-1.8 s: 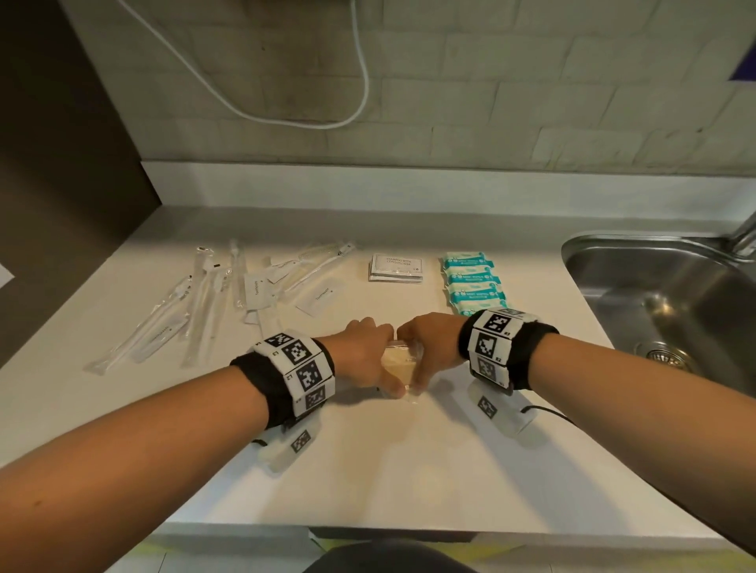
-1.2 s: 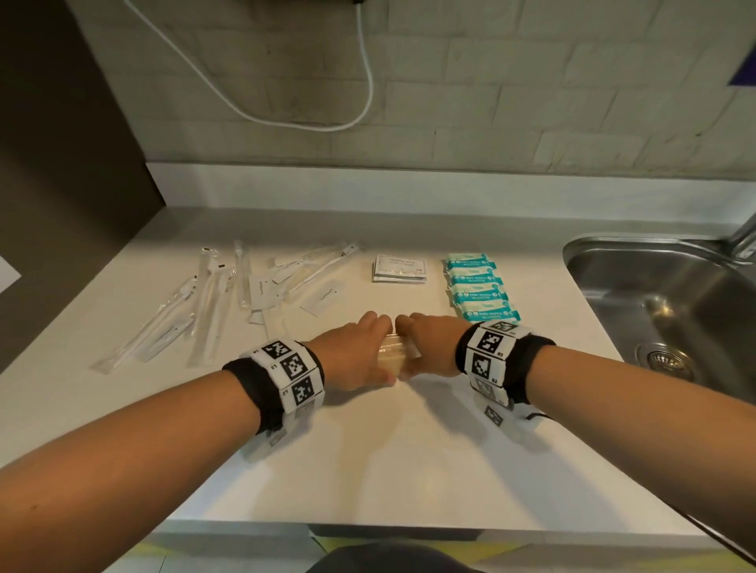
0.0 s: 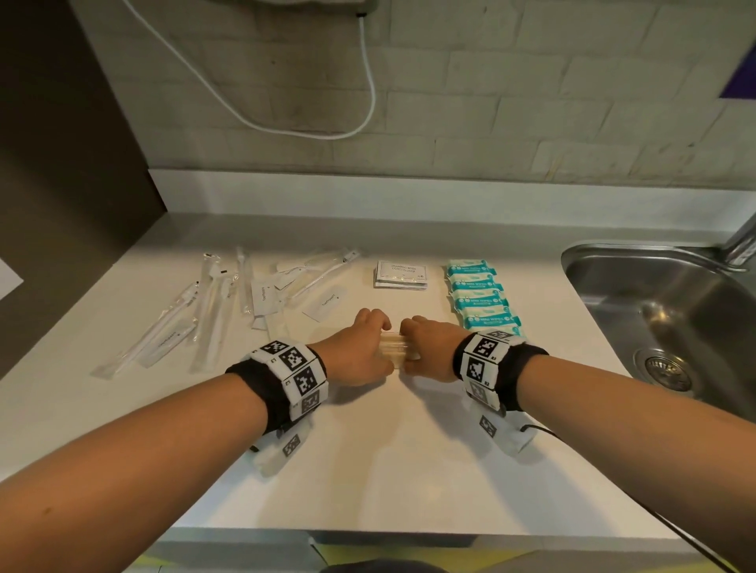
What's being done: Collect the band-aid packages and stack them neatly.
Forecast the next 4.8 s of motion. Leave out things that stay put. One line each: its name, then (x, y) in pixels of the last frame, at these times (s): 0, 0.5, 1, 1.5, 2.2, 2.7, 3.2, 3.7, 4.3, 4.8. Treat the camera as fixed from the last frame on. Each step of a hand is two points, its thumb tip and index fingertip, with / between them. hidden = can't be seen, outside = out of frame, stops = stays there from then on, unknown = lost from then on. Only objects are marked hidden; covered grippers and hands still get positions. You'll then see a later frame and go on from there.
stack of tan band-aid packages: (395, 347) (397, 347) (398, 300) (401, 303) (400, 304) hidden hidden hidden hidden hidden
small white packet: (265, 299) (265, 299) (265, 299) (265, 299) hidden hidden (259, 262) (265, 260) (272, 256) (224, 256)
small white packet: (326, 302) (326, 302) hidden hidden hidden hidden (305, 321) (299, 257) (285, 309) (241, 314)
left hand: (390, 364)/(387, 330) (388, 357)/(388, 340) (395, 301)/(378, 282) (398, 304)/(379, 290) (365, 268)/(342, 271) (284, 298)/(248, 305) (250, 267)/(241, 279) (288, 286)/(273, 277) (249, 268)/(248, 255) (206, 254)/(207, 253)
right hand: (400, 362)/(405, 342) (407, 359)/(405, 337) (407, 310)/(412, 291) (405, 309)/(422, 289) (386, 283)/(399, 264) (327, 306)/(315, 295) (324, 321)/(316, 308) (305, 266)/(301, 251) (302, 303)/(297, 301) (255, 314)/(256, 317)

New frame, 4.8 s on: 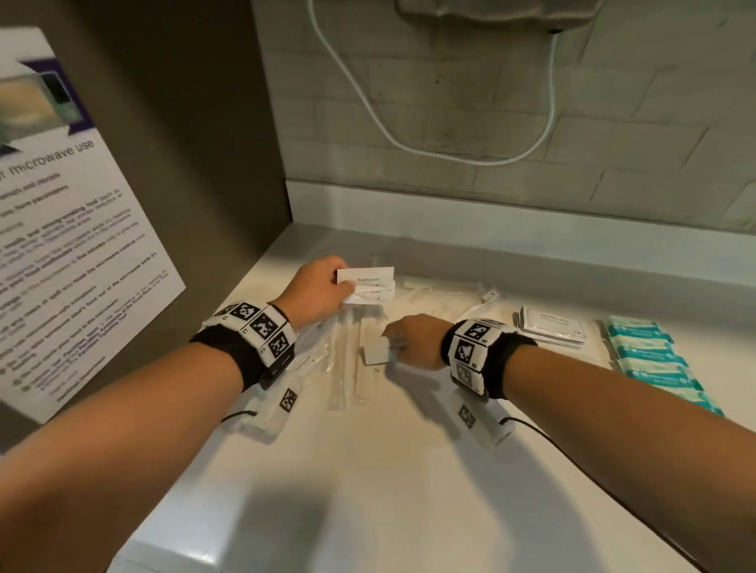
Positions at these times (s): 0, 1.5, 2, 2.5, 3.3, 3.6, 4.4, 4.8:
small white packet: (366, 284) (342, 301) (297, 300) (271, 270) (278, 280) (282, 276) (492, 343) (564, 400)
small white packet: (380, 351) (367, 266) (318, 280) hidden hidden hidden hidden hidden
small white packet: (300, 370) (300, 370) (300, 370) (300, 370) (294, 383) (292, 374) (515, 364) hidden
left hand: (353, 281)/(352, 280) (322, 311)/(337, 287) (279, 304)/(297, 283) (258, 270)/(263, 259) (261, 277)/(268, 259) (261, 275)/(274, 256) (490, 341)/(503, 330) (555, 403)/(558, 395)
right hand: (397, 354)/(392, 355) (360, 296)/(369, 272) (321, 283)/(324, 282) (279, 284)/(297, 265) (304, 370)/(297, 353) (305, 365)/(299, 358) (516, 337)/(507, 336) (578, 421)/(572, 399)

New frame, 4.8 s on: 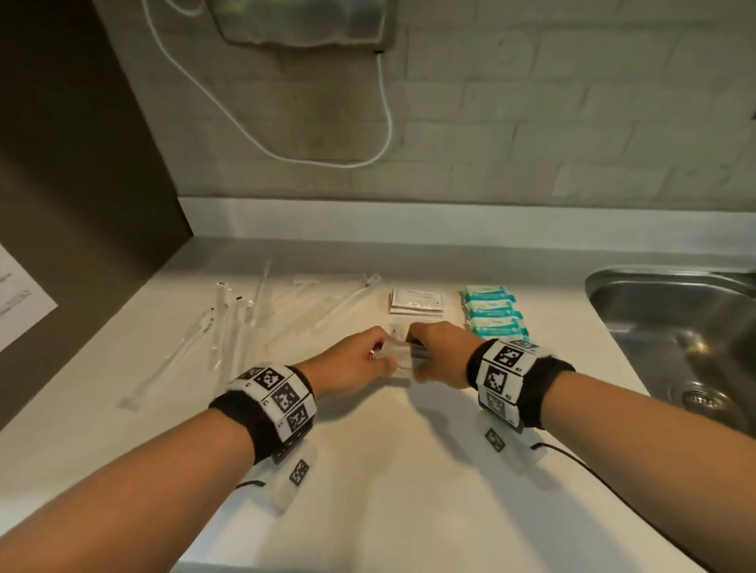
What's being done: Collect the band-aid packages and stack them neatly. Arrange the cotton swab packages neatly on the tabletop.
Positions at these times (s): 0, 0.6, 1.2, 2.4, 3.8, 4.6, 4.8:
small white packet: (399, 354) (413, 386) (419, 391) (423, 378) hidden hidden hidden
long wrapped swab: (169, 360) (169, 360) (169, 360) (169, 360) hidden hidden (179, 333)
long wrapped swab: (346, 301) (346, 301) (346, 301) (346, 301) hidden (288, 285) (233, 288)
left hand: (395, 359)/(397, 352) (396, 391)/(399, 391) (397, 385)/(399, 370) (411, 394)/(409, 374) (257, 327)/(225, 335) (209, 322)/(211, 327) (181, 348)/(191, 337)
right hand: (414, 371)/(410, 354) (423, 392)/(420, 375) (431, 399)/(433, 379) (430, 400)/(429, 372) (315, 309)/(327, 288) (289, 295)/(298, 286) (233, 316)/(242, 301)

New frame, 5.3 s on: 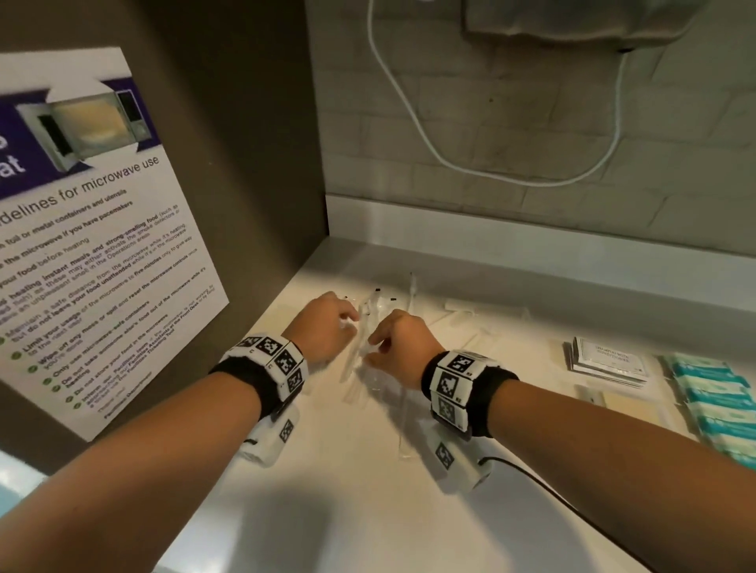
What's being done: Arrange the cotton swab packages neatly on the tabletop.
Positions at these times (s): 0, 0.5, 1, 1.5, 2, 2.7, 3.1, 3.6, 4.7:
long wrapped swab: (330, 332) (322, 312) (319, 305) (320, 306) (323, 334) stops
long wrapped swab: (360, 334) (360, 334) (338, 302) (337, 297) (339, 324) stops
long wrapped swab: (360, 337) (369, 347) (362, 340) (362, 310) (359, 331) stops
flat clear swab package: hidden hidden hidden (390, 367) (391, 366) (377, 332) (409, 332) (473, 349) (446, 376)
flat clear swab package: (461, 361) (461, 361) (461, 361) (461, 361) (461, 361) (461, 361) (461, 361) (529, 358) (525, 351)
left hand: (351, 327)/(357, 319) (338, 346)/(339, 334) (359, 338)/(371, 331) (370, 363)/(379, 334) (401, 361)/(387, 353) (386, 340)/(374, 309) (423, 338)/(413, 309) (489, 354)/(480, 326) (456, 356)/(455, 346)
right hand: (365, 356)/(370, 342) (379, 328)/(382, 318) (379, 330)/(372, 329) (409, 357)/(404, 348) (425, 355)/(416, 343) (381, 399)/(381, 393) (435, 462)/(455, 430) (529, 373)/(545, 362) (468, 376)/(469, 361)

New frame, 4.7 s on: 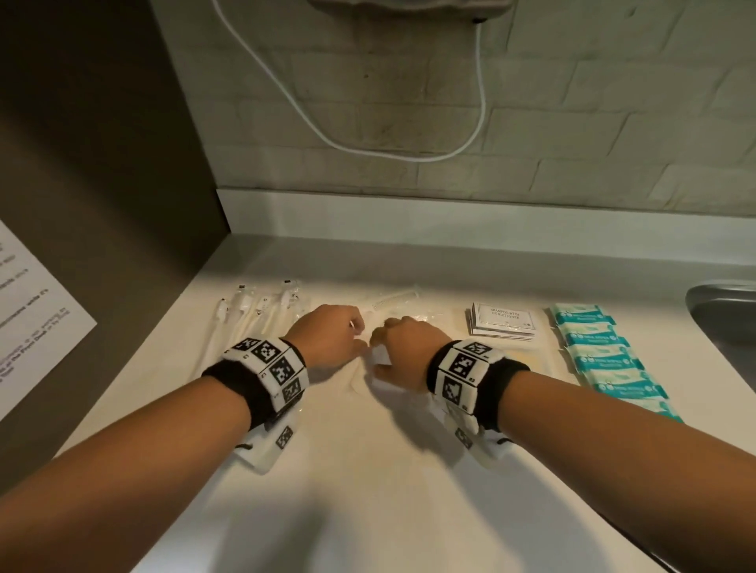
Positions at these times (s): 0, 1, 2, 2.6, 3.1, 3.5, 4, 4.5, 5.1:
flat clear swab package: (358, 360) (358, 337) (397, 346) (404, 349) (398, 351) (397, 342) (399, 335) stops
flat clear swab package: (423, 325) (422, 325) (442, 335) (449, 338) (439, 335) (432, 332) stops
flat clear swab package: hidden (424, 352) (424, 352) (424, 352) (427, 354) (424, 325) (424, 325) (403, 329) (379, 334)
flat clear swab package: (390, 301) (342, 288) (355, 318) (355, 318) (359, 310) (356, 319) (354, 316) (351, 321) (356, 342)
left hand: (363, 340)/(363, 330) (347, 307)/(332, 290) (417, 382)/(415, 347) (430, 393)/(420, 353) (404, 362)/(400, 343) (375, 363)/(375, 344) (384, 376)/(382, 345) (348, 346)/(355, 327) (359, 376)/(354, 348)
right hand: (370, 358)/(373, 343) (350, 369)/(363, 370) (427, 377)/(429, 348) (443, 384)/(445, 353) (432, 372)/(425, 345) (393, 385)/(400, 365) (396, 385)/(398, 363) (370, 377)/(366, 340) (372, 381)/(374, 361)

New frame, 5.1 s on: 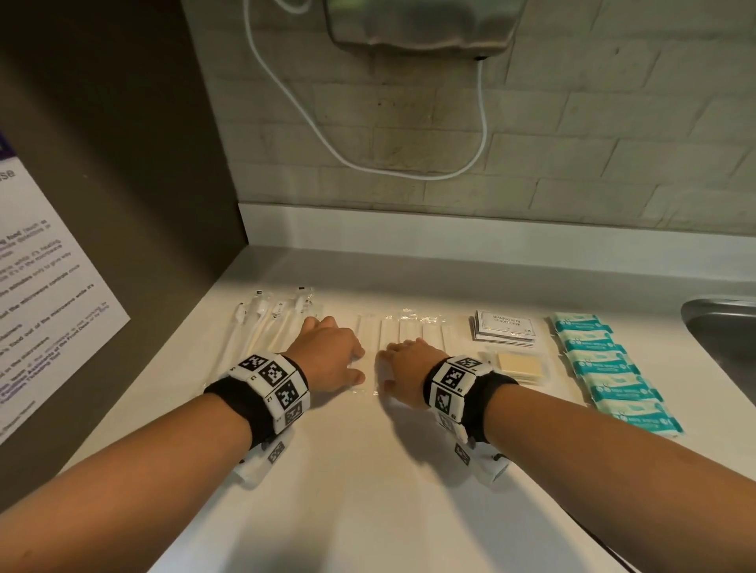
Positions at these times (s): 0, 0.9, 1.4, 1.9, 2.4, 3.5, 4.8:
long wrapped swab: (229, 337) (229, 337) (229, 337) (229, 337) (229, 337) (217, 326) (214, 320)
long wrapped swab: (269, 327) (269, 327) (269, 327) (269, 327) (269, 327) (265, 308) (262, 317)
long wrapped swab: (292, 317) (292, 317) (305, 327) (299, 318) stops
long wrapped swab: hidden (305, 334) (330, 322) (326, 323) (332, 327) (325, 315) (325, 315)
flat clear swab package: (365, 345) (369, 330) stops
left hand: (368, 375)/(364, 350) (283, 365)/(292, 347) (297, 382)/(301, 359) (297, 383)/(305, 347) (301, 390)/(312, 352) (227, 345)/(233, 331) (246, 364)/(256, 338)
right hand: (381, 379)/(383, 362) (294, 383)/(301, 364) (305, 381)/(320, 359) (304, 381)/(316, 348) (308, 385)/(320, 354) (250, 355)/(264, 347) (279, 345)/(277, 332)

